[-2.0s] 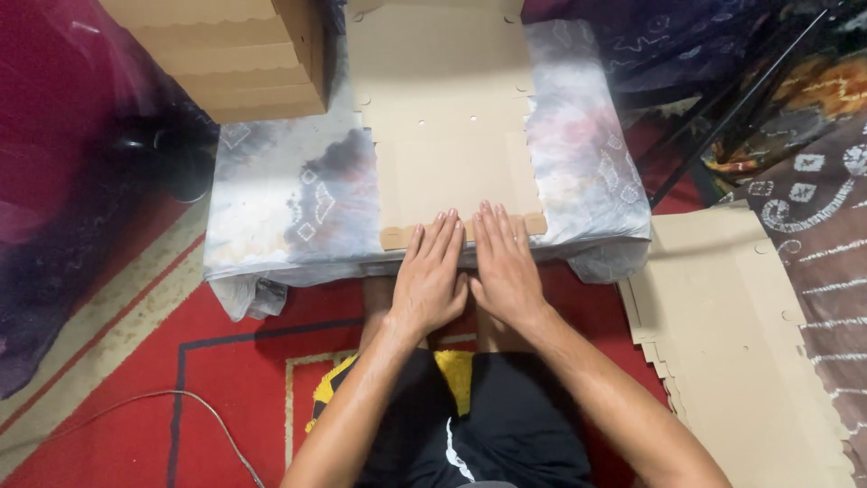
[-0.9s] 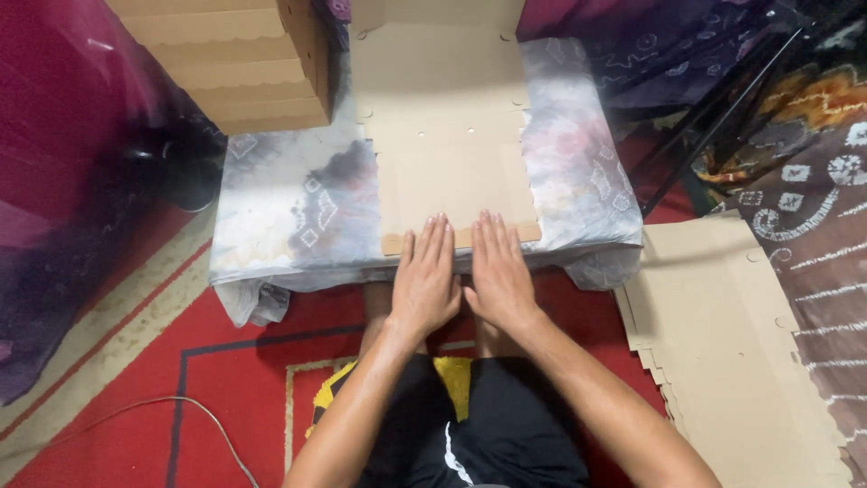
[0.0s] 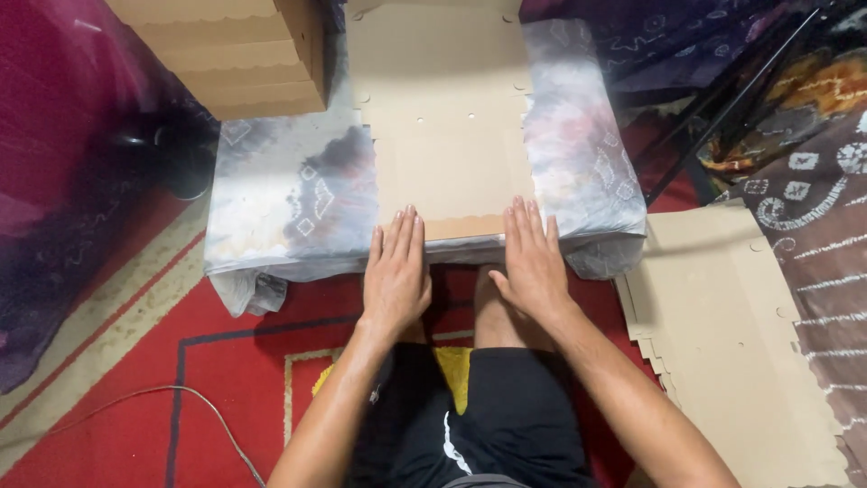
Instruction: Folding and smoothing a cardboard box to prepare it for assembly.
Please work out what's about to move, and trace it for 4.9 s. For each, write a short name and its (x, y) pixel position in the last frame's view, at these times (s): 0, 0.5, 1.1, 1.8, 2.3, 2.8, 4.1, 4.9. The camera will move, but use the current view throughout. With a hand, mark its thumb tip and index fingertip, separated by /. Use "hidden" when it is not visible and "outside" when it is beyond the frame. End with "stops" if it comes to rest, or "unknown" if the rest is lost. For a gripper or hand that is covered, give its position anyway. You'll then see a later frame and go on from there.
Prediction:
left hand: (422, 274)/(420, 219) (421, 273)/(414, 218) (418, 275)/(414, 219) (458, 275)/(458, 221) (447, 271)/(444, 217) (435, 272)/(428, 216) (454, 276)/(458, 222) (429, 274)/(420, 219)
right hand: (495, 278)/(507, 210) (488, 280)/(498, 215) (493, 282)/(505, 216) (470, 285)/(467, 219) (469, 287)/(478, 216) (481, 283)/(492, 214) (471, 292)/(464, 224) (486, 283)/(498, 215)

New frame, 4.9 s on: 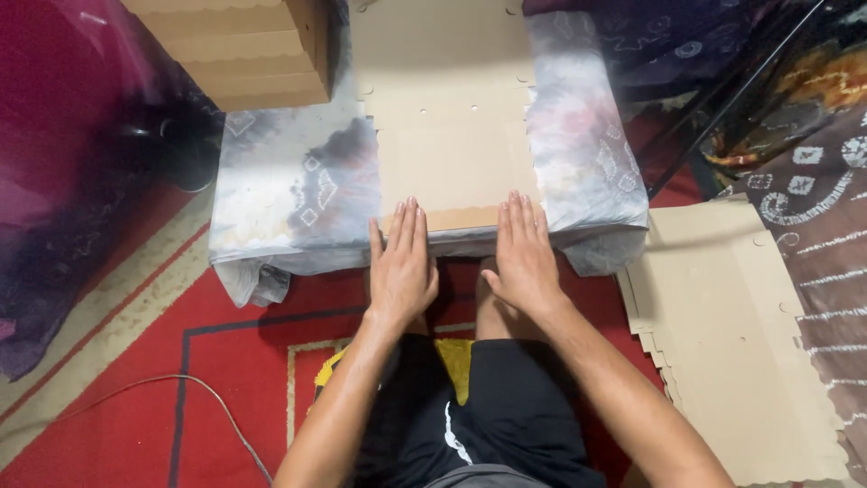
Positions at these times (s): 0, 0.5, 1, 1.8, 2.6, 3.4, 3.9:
left hand: (431, 265)/(423, 210) (429, 263)/(423, 209) (430, 263)/(421, 210) (454, 267)/(454, 213) (447, 263)/(437, 209) (455, 266)/(460, 215) (448, 261)/(441, 209)
right hand: (487, 275)/(501, 207) (488, 276)/(502, 206) (491, 276)/(502, 207) (467, 283)/(464, 215) (484, 277)/(500, 206) (469, 284)/(468, 213) (462, 284)/(467, 213)

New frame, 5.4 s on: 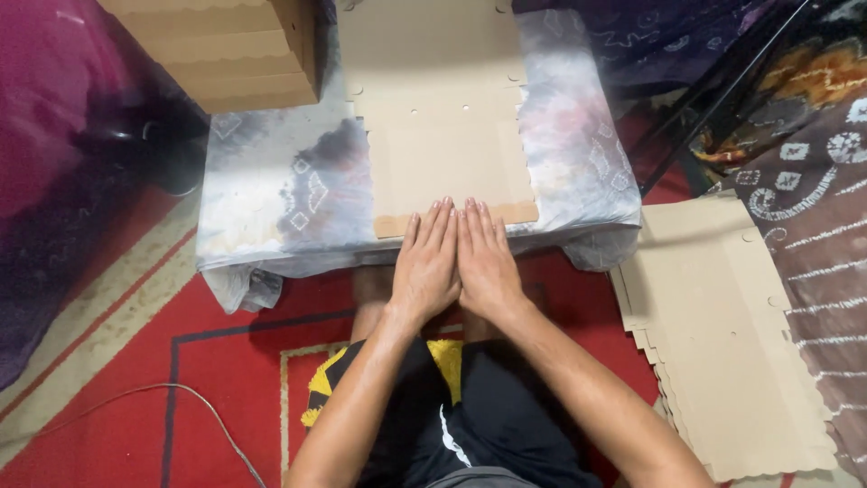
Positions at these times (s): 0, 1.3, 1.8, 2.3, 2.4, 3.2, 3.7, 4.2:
left hand: (456, 265)/(457, 213) (428, 265)/(424, 213) (438, 265)/(437, 214) (455, 268)/(456, 215) (440, 266)/(438, 214) (447, 264)/(416, 214) (446, 283)/(427, 216) (417, 287)/(422, 215)
right hand: (461, 281)/(460, 214) (486, 278)/(495, 211) (474, 282)/(478, 214) (470, 285)/(463, 219) (477, 283)/(480, 214) (488, 273)/(501, 207) (491, 274)/(498, 206) (499, 272)/(502, 207)

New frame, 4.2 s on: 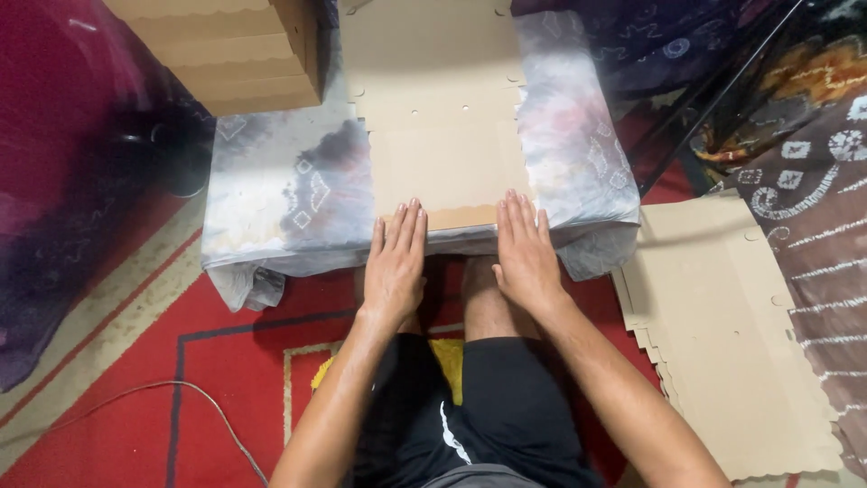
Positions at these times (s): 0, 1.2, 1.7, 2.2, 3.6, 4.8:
left hand: (417, 285)/(422, 214) (439, 274)/(429, 211) (435, 274)/(420, 209) (446, 274)/(441, 212) (446, 274)/(442, 212) (457, 272)/(450, 210)
right hand: (499, 271)/(501, 206) (493, 265)/(490, 206) (494, 266)/(496, 205) (494, 268)/(502, 204) (463, 277)/(455, 211) (471, 277)/(462, 208)

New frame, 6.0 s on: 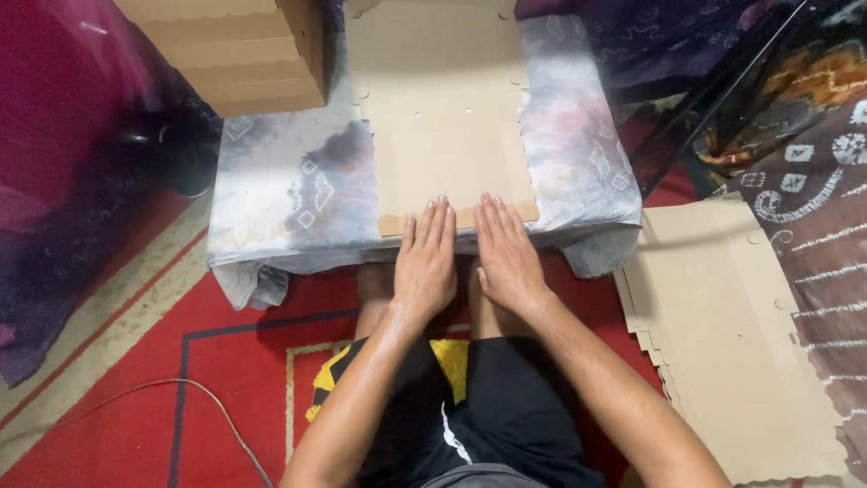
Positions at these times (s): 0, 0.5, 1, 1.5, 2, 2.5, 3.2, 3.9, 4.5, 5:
left hand: (447, 270)/(451, 211) (447, 267)/(452, 210) (447, 267)/(453, 208) (456, 271)/(459, 213) (460, 270)/(460, 212) (451, 270)/(452, 214) (428, 274)/(423, 217) (467, 275)/(464, 220) (443, 265)/(434, 212) (444, 268)/(434, 213)
right hand: (486, 271)/(476, 209) (488, 270)/(479, 206) (480, 274)/(472, 209) (479, 276)/(469, 212) (478, 276)/(467, 212) (473, 280)/(462, 214) (494, 278)/(494, 212) (476, 280)/(468, 217) (490, 268)/(490, 203) (490, 270)/(490, 203)

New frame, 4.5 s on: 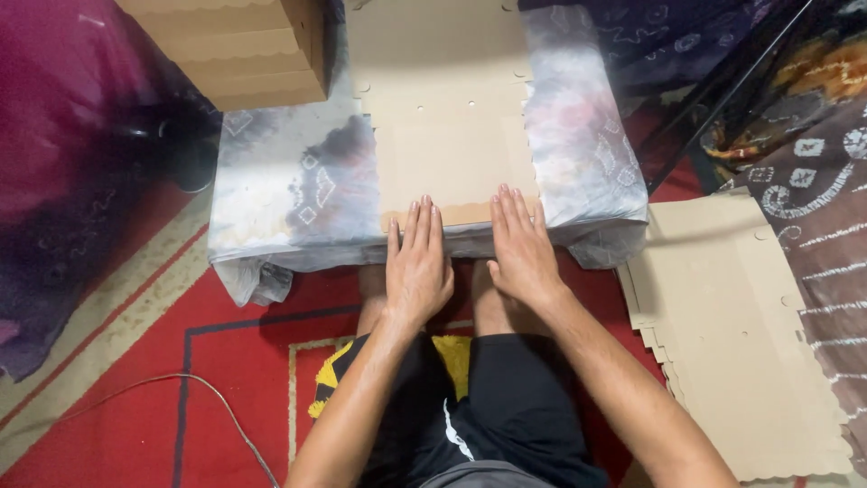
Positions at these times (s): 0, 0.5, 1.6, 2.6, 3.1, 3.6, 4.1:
flat die-cut cardboard box blank: (446, 104) (446, 107) (447, 106) (450, 116) (450, 116) (445, 96) (443, 78)
left hand: (446, 262)/(436, 209) (447, 266)/(436, 210) (449, 233)/(429, 186) (418, 128)/(398, 99) (418, 130)/(398, 101) (412, 109)/(391, 82) (438, 176)/(428, 148)
right hand: (493, 266)/(493, 199) (493, 267)/(494, 199) (491, 224)/(504, 178) (517, 75)/(527, 69) (528, 79)/(525, 52) (519, 58)/(530, 35) (522, 111)/(510, 111)

